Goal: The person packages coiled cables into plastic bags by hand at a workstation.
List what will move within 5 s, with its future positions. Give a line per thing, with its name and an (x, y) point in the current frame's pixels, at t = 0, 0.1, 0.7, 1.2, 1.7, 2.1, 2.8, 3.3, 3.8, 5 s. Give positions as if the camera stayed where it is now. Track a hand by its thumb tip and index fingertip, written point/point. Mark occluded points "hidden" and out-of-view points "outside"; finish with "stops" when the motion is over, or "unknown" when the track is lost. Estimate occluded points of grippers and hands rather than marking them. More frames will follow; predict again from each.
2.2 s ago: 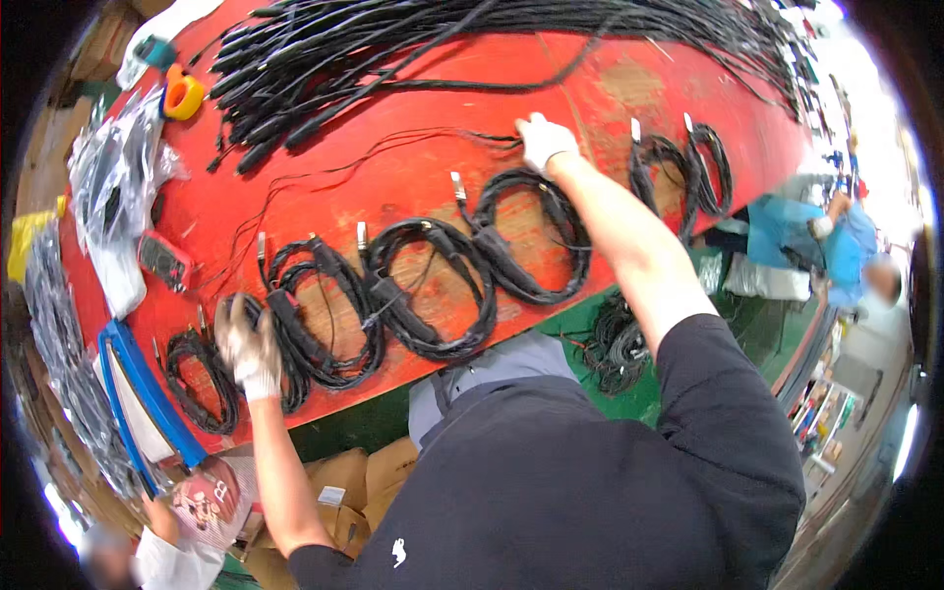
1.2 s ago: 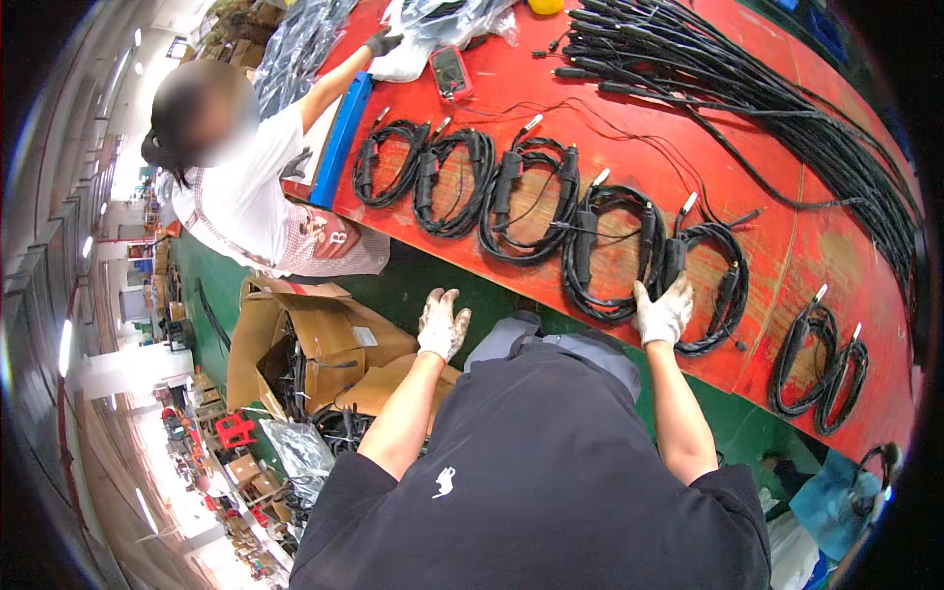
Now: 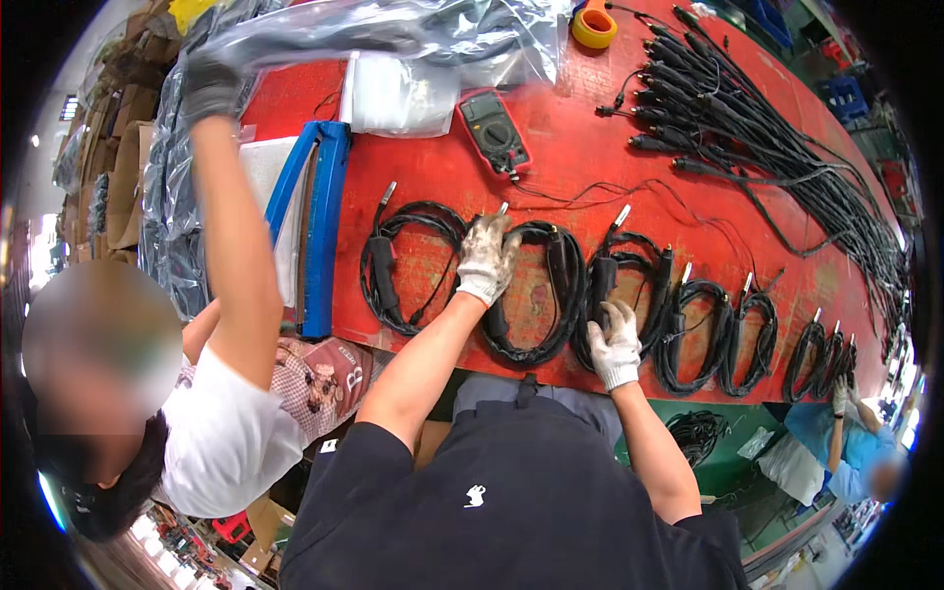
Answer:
clear plastic bag: hidden hidden hidden (403, 94) (365, 116) (466, 158) (574, 281) (647, 248) hidden (545, 192)
left hand: (516, 235)/(507, 217) (500, 205)/(488, 191) (387, 120)/(388, 120) (402, 123)/(389, 118) (387, 113)/(379, 113) (441, 167)/(432, 160) (534, 327)/(537, 310) (529, 242)/(515, 232) (557, 96)/(562, 72) (491, 243)/(497, 241)
right hand: (597, 326)/(610, 304) (601, 320)/(613, 301) (600, 328)/(609, 312) (600, 319)/(608, 303) (583, 299)/(586, 283) (593, 266)/(602, 243) (615, 318)/(609, 299) (736, 261)/(736, 246) (816, 191)/(799, 191) (571, 255)/(570, 255)

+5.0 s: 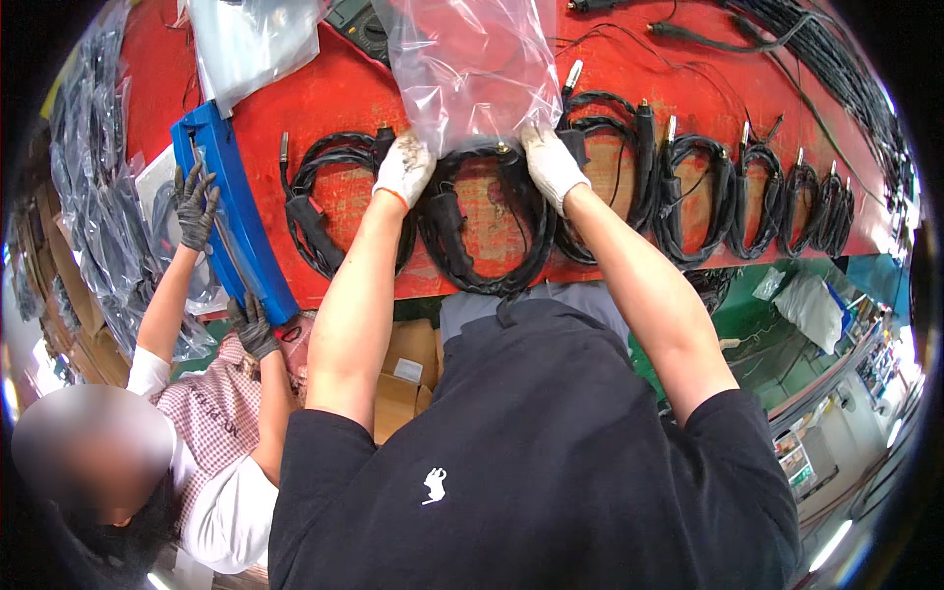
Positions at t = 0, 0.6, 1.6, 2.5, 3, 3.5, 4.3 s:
left hand: (429, 147)/(437, 142) (430, 144)/(431, 156) (410, 135)/(442, 147) (425, 150)/(433, 138) (415, 127)/(425, 149) (418, 127)/(413, 136) (450, 122)/(434, 111)
right hand: (528, 133)/(527, 132) (580, 124)/(552, 142) (587, 90)/(517, 115) (560, 141)/(561, 130) (561, 118)/(550, 134) (577, 113)/(550, 142) (574, 113)/(546, 141)

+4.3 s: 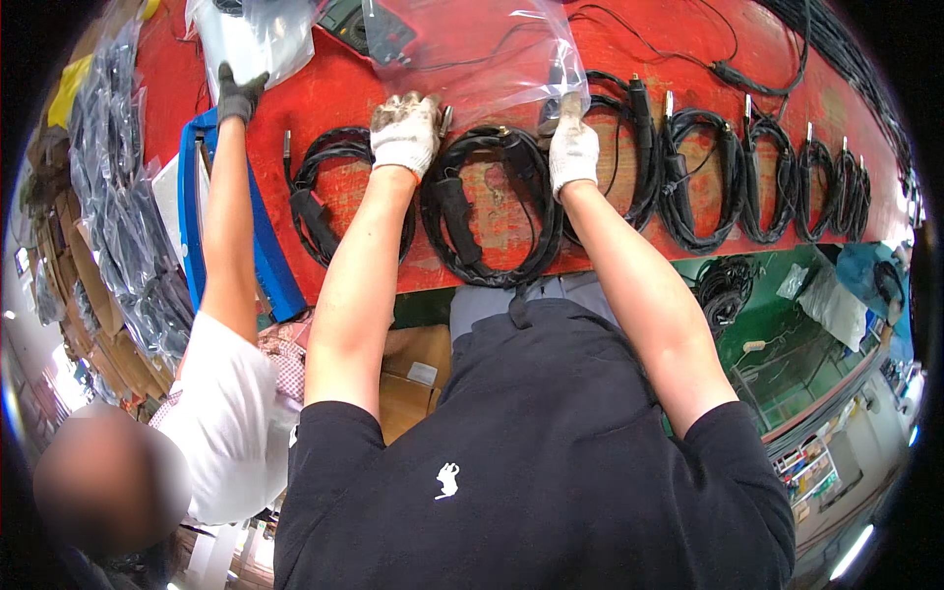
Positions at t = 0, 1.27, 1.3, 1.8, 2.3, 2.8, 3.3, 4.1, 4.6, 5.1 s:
clear plastic bag: (479, 56) (457, 55) (455, 58) (469, 77) (487, 76) (501, 85) (477, 87) (474, 103) (477, 123) (484, 144)
left hand: (449, 113)/(434, 103) (439, 115)/(431, 107) (440, 124)/(433, 116) (439, 173)/(431, 154) (460, 158)/(428, 133) (425, 152)/(415, 151) (434, 166)/(418, 167) (444, 198)/(451, 202) (445, 220)/(445, 220) (469, 253)/(467, 258)
right hand: (572, 96)/(549, 129) (554, 114)/(549, 121) (554, 115)/(550, 121) (573, 130)/(572, 127) (577, 141)/(570, 142) (584, 161)/(582, 161) (571, 156)/(570, 157) (585, 146)/(582, 149) (588, 149)/(591, 153) (592, 160)/(599, 167)

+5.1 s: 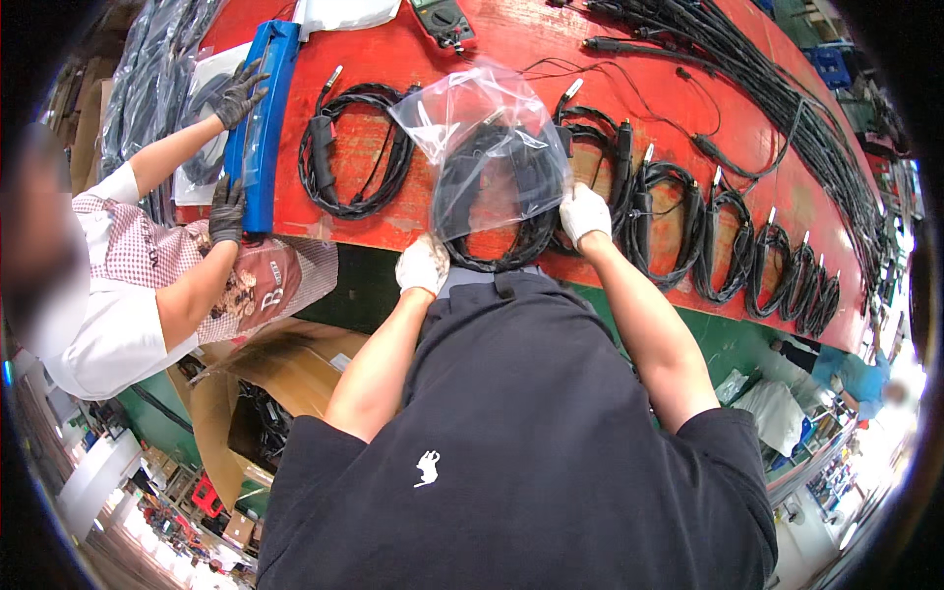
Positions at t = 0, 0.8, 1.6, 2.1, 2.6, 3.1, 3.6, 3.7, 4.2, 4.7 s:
coiled black welding torch cable: (496, 193) (476, 177) (443, 164) (465, 108) outside outside stops
clear plastic bag: (487, 147) (477, 145) (441, 151) (464, 99) outside outside stops
clear plastic bag: hidden hidden hidden hidden hidden (356, 6) (354, 2) outside outside (398, 39)
left hand: (439, 240)/(434, 247) (421, 228)/(426, 230) (335, 165)/(325, 181) (327, 116)/(322, 140) outside (355, 37)/(350, 20) (398, 24)/(396, 8) (399, 21)/(398, 9) (403, 5)/(399, 7) (486, 50)/(476, 48)
right hand: (574, 185)/(577, 197) (542, 199)/(530, 212) (580, 83)/(568, 113) (641, 20)/(636, 49) unknown

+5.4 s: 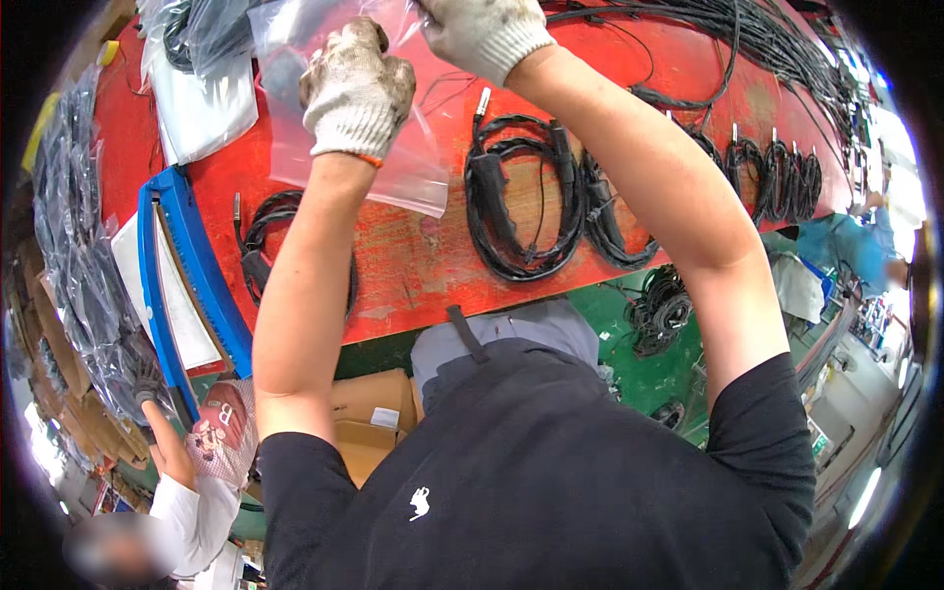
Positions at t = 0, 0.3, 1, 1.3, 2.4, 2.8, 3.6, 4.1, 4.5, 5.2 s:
clear plastic bag: (354, 111) (421, 60) (458, 84) (446, 108) (455, 82) (457, 80) (471, 84) (467, 87) (470, 104) (466, 121)
left hand: (405, 62)/(387, 48) (478, 80)/(456, 66) (427, 154)/(409, 151) (391, 177)/(378, 174) (381, 102)/(393, 108) (389, 106)/(377, 97) (384, 119)/(392, 124) (375, 113)/(390, 108) (402, 155)/(402, 157) (406, 194)/(407, 192)
right hand: (444, 11)/(445, 9) (548, 27)/(552, 12) (541, 140)/(550, 138) (526, 164)/(541, 168) (536, 123)/(551, 113) (536, 124)/(553, 114) (557, 113)/(543, 114) (555, 110)/(538, 108) (554, 146)/(539, 143) (531, 183)/(524, 181)

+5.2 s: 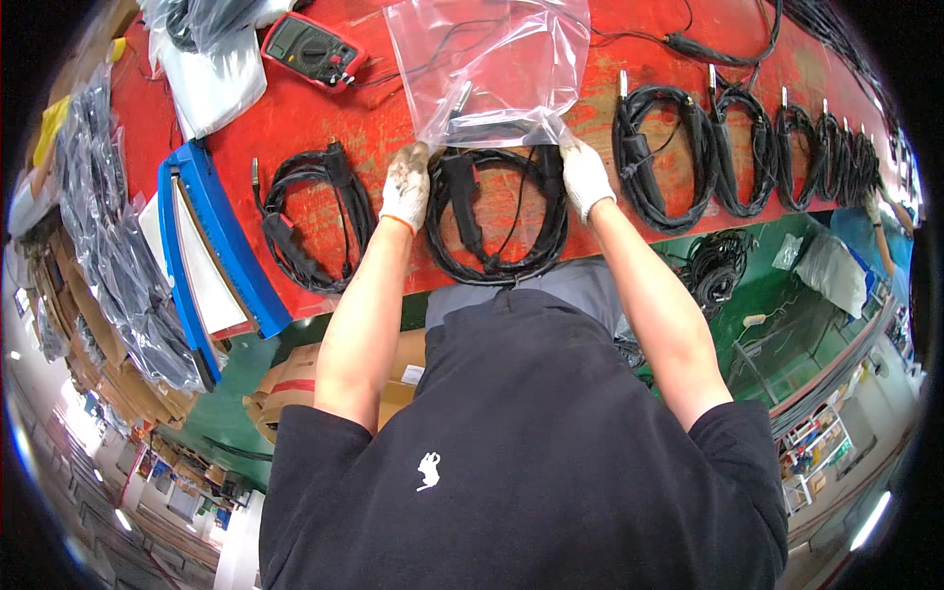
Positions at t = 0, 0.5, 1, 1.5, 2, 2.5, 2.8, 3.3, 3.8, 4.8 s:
coiled black welding torch cable: (496, 198) (496, 198) (496, 198) (496, 198) (507, 193) (500, 188) (517, 180) (518, 184) (506, 180) (472, 208)
clear plastic bag: (490, 71) (489, 78) (475, 113) (485, 122) (491, 133) (488, 138) (505, 135) (508, 140) (500, 150) (465, 169)
left hand: (428, 149)/(431, 147) (418, 153)/(432, 154) (429, 215)/(433, 217) (448, 236)/(442, 242) (455, 240)/(459, 237) (446, 245)/(445, 239) (465, 243)/(477, 244) (474, 233)/(474, 230) (504, 267)/(499, 255) (333, 261)/(342, 273)
right hand: (565, 136)/(558, 134) (578, 143)/(566, 142) (586, 165)/(583, 166) (594, 181)/(595, 180) (592, 188)/(586, 191) (569, 196)/(554, 197) (572, 190)/(556, 187) (534, 228)/(524, 239) (503, 219)/(498, 234) (589, 103)/(588, 78)

